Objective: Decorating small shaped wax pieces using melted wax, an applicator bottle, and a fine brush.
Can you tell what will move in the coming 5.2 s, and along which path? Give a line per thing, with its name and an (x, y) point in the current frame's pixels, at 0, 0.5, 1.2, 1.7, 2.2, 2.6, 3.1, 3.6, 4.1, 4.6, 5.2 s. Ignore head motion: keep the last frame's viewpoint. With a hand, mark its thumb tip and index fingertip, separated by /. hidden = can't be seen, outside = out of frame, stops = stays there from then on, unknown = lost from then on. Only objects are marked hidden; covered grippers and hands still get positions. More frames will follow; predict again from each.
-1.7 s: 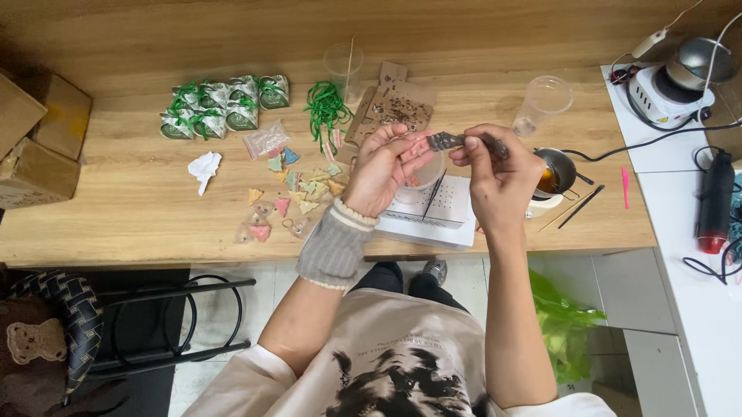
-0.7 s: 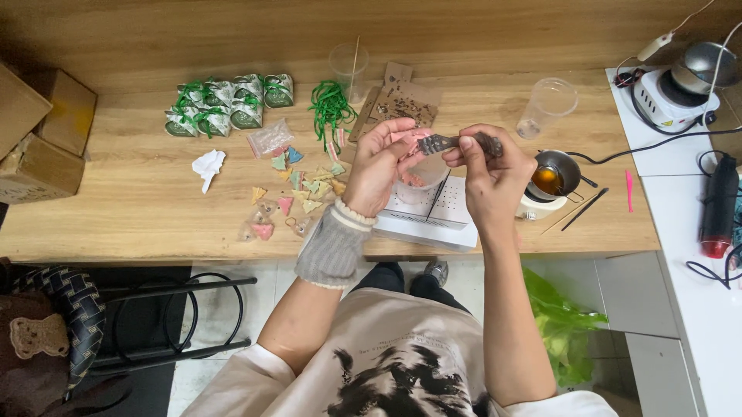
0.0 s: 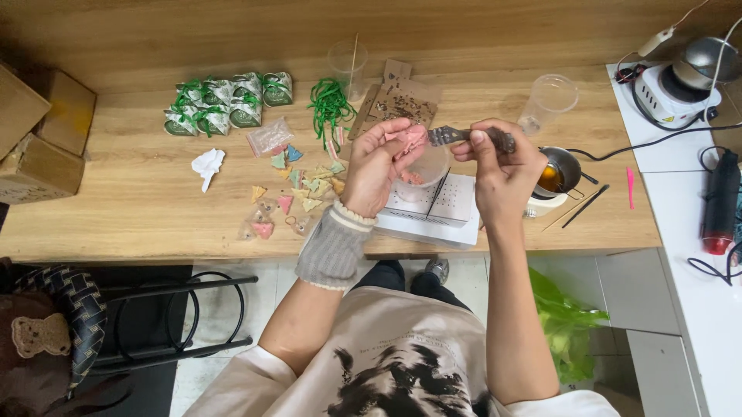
pink tree-shaped wax piece: (412, 138) (413, 139) (422, 135) (423, 136) (424, 137) (418, 136) (415, 140) (406, 133) (410, 147) (409, 146) (402, 159)
striped metal scraper tool: (470, 136) (453, 140) (454, 144) (449, 148) (452, 146) (453, 145) (471, 132) (468, 149) (461, 168) (472, 185) (482, 201)
left hand: (403, 136)/(409, 123) (405, 138)/(412, 126) (405, 133)/(416, 123) (407, 134)/(419, 123) (408, 135)/(418, 124) (406, 135)/(416, 125) (407, 136)/(418, 126) (393, 132)/(403, 118) (405, 146)/(416, 135) (406, 142)/(415, 134) (371, 147)/(399, 138)
right hand: (471, 133)/(468, 128) (459, 137)/(454, 133) (457, 140)/(453, 137) (454, 143)/(449, 140) (456, 141)/(453, 138) (459, 140)/(454, 137) (482, 122)/(479, 119) (482, 138)/(478, 135) (474, 161)/(472, 159) (525, 214)/(518, 205) (521, 224)/(523, 224)

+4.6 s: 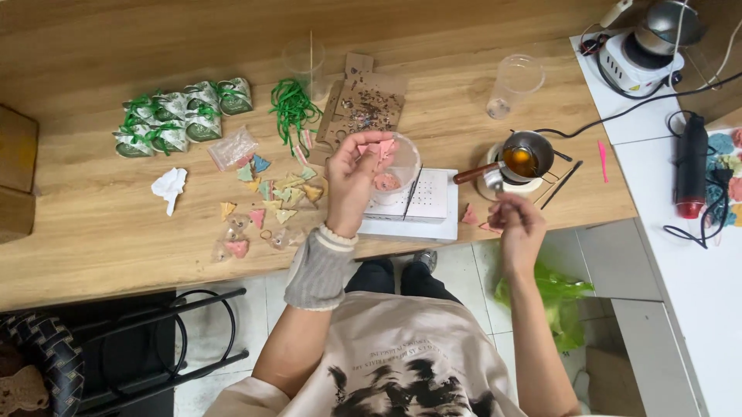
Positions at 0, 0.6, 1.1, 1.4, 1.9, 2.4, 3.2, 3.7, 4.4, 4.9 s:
pink tree-shaped wax piece: (379, 151) (373, 167) (373, 166) (371, 169) (360, 164) (364, 157) (370, 147) stops
striped metal scraper tool: (450, 180) (462, 195) (462, 195) (462, 195) (462, 195) (462, 195) hidden hidden hidden hidden
thin black brush: (562, 184) (562, 184) (564, 194) (566, 197) (570, 223) (559, 195) (424, 182) (444, 163) (448, 175) (438, 185)
left hand: (376, 147)/(384, 137) (338, 158)/(367, 145) (349, 159)/(372, 146) (351, 165)/(371, 147) (370, 184)/(364, 146) (353, 149)/(369, 139) (353, 132)/(365, 137) (372, 159)/(398, 120) (372, 151)/(393, 134) (369, 160)/(388, 131)
right hand: (507, 204)/(499, 196) (505, 211)/(506, 210) (553, 204)/(568, 212) (548, 205)/(571, 209) (565, 223)/(569, 211) (530, 192)/(522, 177) (419, 170)/(411, 165) (447, 146)/(437, 147) (442, 156)/(435, 158) (436, 173)/(427, 174)

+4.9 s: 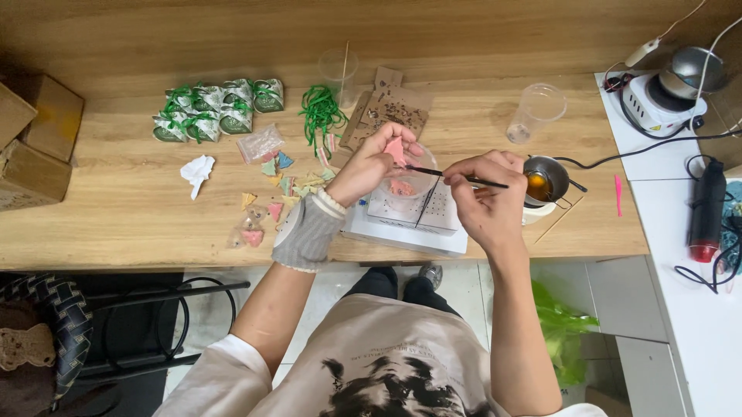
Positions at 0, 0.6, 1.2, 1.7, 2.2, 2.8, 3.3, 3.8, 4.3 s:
pink tree-shaped wax piece: (395, 149) (396, 150) (410, 155) (406, 155) (408, 155) (391, 153) (391, 160) stops
thin black brush: (457, 176) (458, 174) (465, 163) (467, 172) (475, 168) (459, 164) (465, 165) (487, 164) (471, 171)
left hand: (391, 163)/(411, 138) (392, 165)/(415, 141) (397, 173)/(412, 107) (404, 170)/(414, 112) (402, 176)/(419, 121) (388, 167)/(412, 129) (385, 175)/(411, 122) (392, 178)/(420, 137) (393, 168)/(413, 137)
right hand: (453, 177)/(445, 176) (458, 174)/(450, 172) (474, 154)/(463, 155) (465, 165)/(457, 165) (474, 163)/(465, 165) (470, 159)/(463, 160) (470, 162)/(463, 160) (486, 155)/(475, 156) (470, 165)/(463, 163)

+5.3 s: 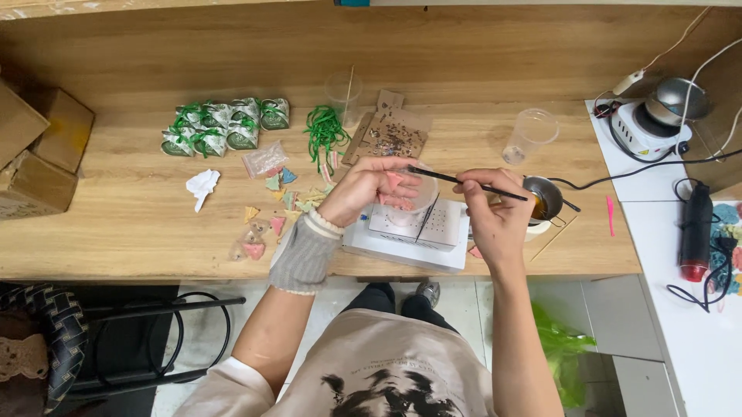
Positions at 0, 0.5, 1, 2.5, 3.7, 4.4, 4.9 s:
pink tree-shaped wax piece: (393, 181) (393, 175) (393, 174) (401, 172) (398, 162) (401, 160) (405, 162)
thin black brush: (467, 183) (477, 187) (476, 190) (454, 189) (447, 195) (460, 193) (450, 207)
left hand: (389, 186)/(416, 164) (387, 182)/(412, 150) (389, 177)/(411, 137) (406, 155)/(423, 145) (387, 127)/(410, 142) (381, 125)/(414, 141) (397, 136)/(415, 131)
right hand: (470, 182)/(463, 178) (480, 181)/(470, 178) (474, 184)/(465, 182) (459, 185)/(456, 183) (448, 206)/(440, 200) (457, 201)/(448, 196) (451, 213)/(442, 207)

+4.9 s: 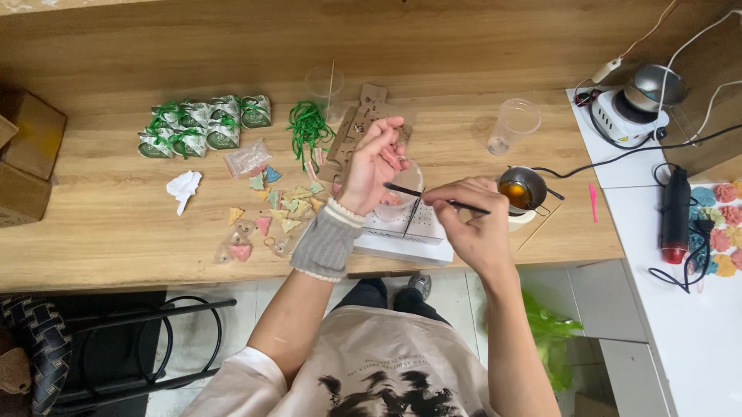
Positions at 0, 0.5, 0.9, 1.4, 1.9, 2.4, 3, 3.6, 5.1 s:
pink tree-shaped wax piece: (391, 156) (386, 165) (389, 168) (377, 169) (374, 170) (378, 172) (384, 173) stops
thin black brush: (437, 199) (472, 178) (465, 163) (463, 171) (449, 165) (460, 171) (454, 159) (452, 170) (460, 173)
left hand: (382, 130)/(400, 125) (386, 179)/(412, 132) (388, 181)/(419, 140) (380, 177)/(401, 137) (375, 180)/(398, 141) (374, 181)/(402, 150) (384, 193)/(412, 142) (378, 180)/(400, 127) (388, 176)/(415, 119)
right hand: (438, 205)/(429, 199) (478, 167)/(466, 168) (480, 162)/(465, 162) (459, 163)/(450, 163) (455, 161)/(447, 160) (456, 166)/(448, 166) (464, 156)/(450, 155) (456, 167)/(448, 165) (467, 169)/(457, 167)

